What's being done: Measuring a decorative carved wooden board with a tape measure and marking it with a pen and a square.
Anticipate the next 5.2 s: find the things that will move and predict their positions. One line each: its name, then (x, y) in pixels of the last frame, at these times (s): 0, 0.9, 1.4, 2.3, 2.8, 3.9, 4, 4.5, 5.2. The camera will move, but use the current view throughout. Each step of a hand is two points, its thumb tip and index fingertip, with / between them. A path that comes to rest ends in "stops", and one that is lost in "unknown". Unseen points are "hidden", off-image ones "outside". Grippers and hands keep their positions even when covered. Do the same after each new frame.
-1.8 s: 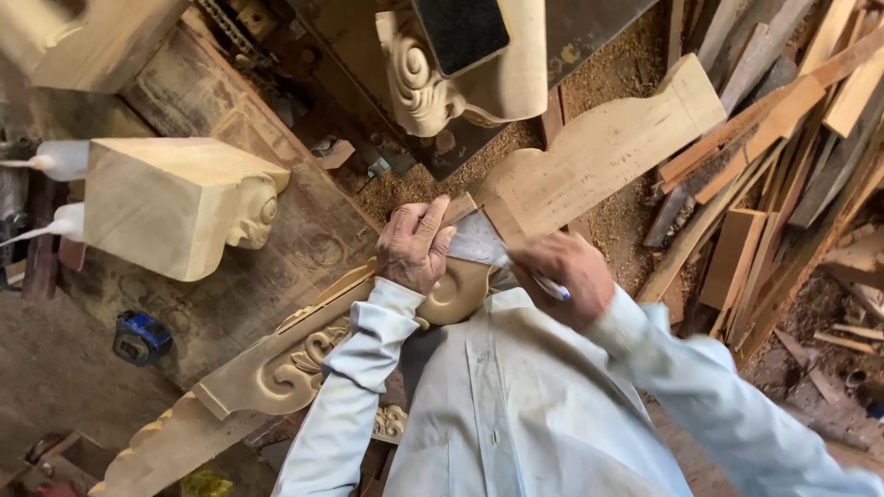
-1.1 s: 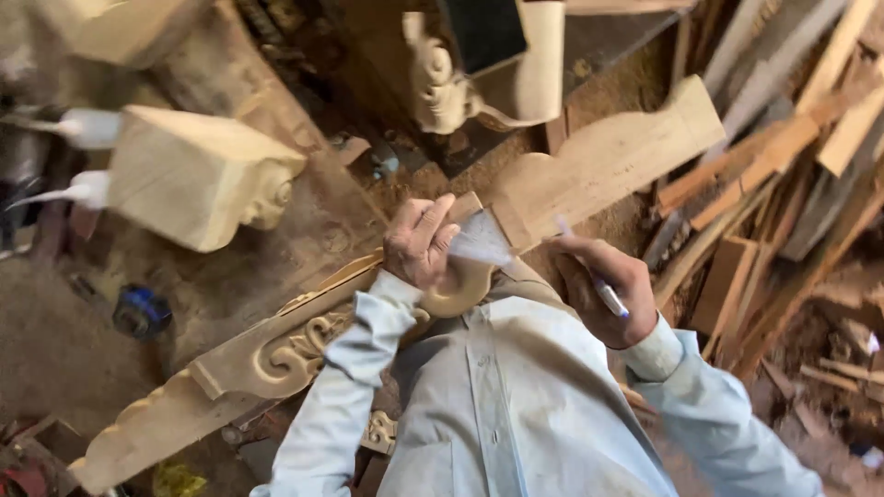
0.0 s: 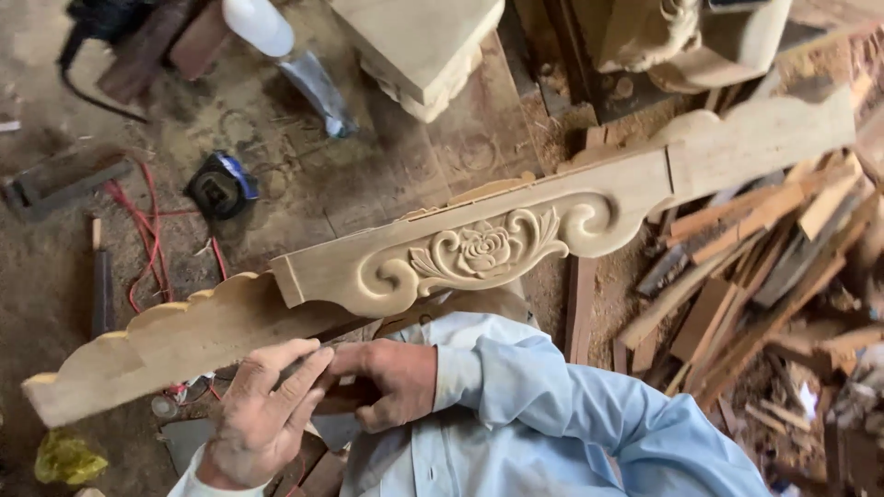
white and blue pen: hidden (178, 369) (201, 354) (223, 324) (267, 324) (282, 353) (264, 330) (284, 335) (200, 330)
triangular metal square with wooden handle: (338, 387) (321, 264) (297, 268) (286, 268) (290, 264) (288, 266) (290, 267) (289, 278) (225, 305)
left hand: (315, 389)/(322, 350) (206, 352)/(211, 342) (213, 324)/(219, 311) (231, 297)/(233, 285) (267, 287)/(268, 276) (288, 317)/(296, 308) (274, 296)/(282, 283) (286, 335)/(293, 348) (224, 337)/(251, 337)
right hand: (363, 415)/(317, 398) (334, 243)/(313, 219) (308, 251)/(292, 228) (298, 251)/(281, 230) (297, 254)/(284, 229) (299, 253)/(281, 227) (302, 252)/(284, 226) (303, 261)/(285, 236) (544, 186)/(523, 169)

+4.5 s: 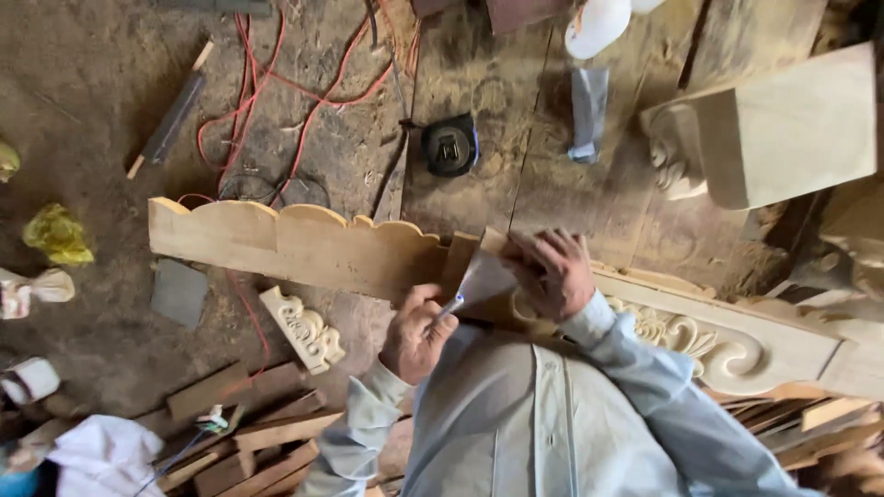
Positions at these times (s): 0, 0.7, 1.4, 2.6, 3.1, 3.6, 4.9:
white and blue pen: (445, 312) (360, 256) (439, 229) (489, 349) (471, 347) (386, 392) (466, 390)
triangular metal square with wooden handle: (486, 271) (398, 249) (470, 218) (509, 349) (506, 326) (503, 322) (505, 317)
wooden board with carved rose and scrolls: (646, 323) (629, 297) (660, 276) (647, 313) (589, 342) (569, 338) (565, 314)
left hand: (451, 315)/(442, 326) (380, 275)/(397, 286) (465, 239)/(469, 240) (490, 372)/(502, 383) (474, 367)/(489, 367) (407, 380)/(423, 362) (473, 355)/(473, 345)
right hand: (508, 263)/(506, 233) (715, 307)/(701, 278) (714, 305)/(704, 254) (664, 338)/(662, 317) (546, 325)/(523, 316) (540, 328)/(516, 321) (536, 334)/(514, 320)

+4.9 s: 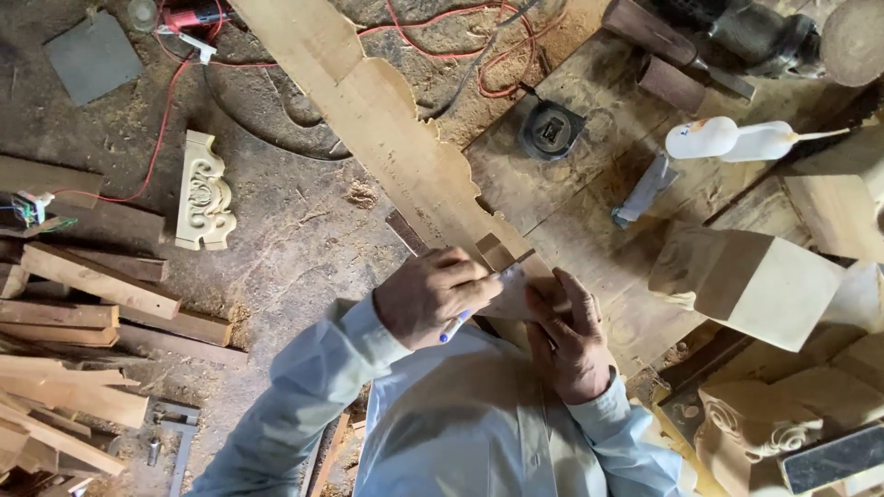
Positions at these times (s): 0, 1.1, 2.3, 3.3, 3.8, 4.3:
white and blue pen: (459, 322) (459, 267) (444, 260) (421, 287) (421, 285) (333, 188)
triangular metal square with wooden handle: (519, 289) (565, 302) (639, 365) (481, 290) (474, 286) (405, 202)
wooden board with carved rose and scrolls: (539, 324) (566, 361) stops
left hand: (485, 297)/(494, 288) (476, 278)/(470, 294) (461, 264)/(451, 246) (458, 307)/(457, 307) (456, 302)/(456, 296) (384, 212)/(379, 224)
right hand: (533, 317)/(529, 294) (581, 323)/(581, 304) (644, 393)/(632, 399) (446, 325)/(468, 288) (438, 321)/(468, 273) (490, 375)/(542, 325)

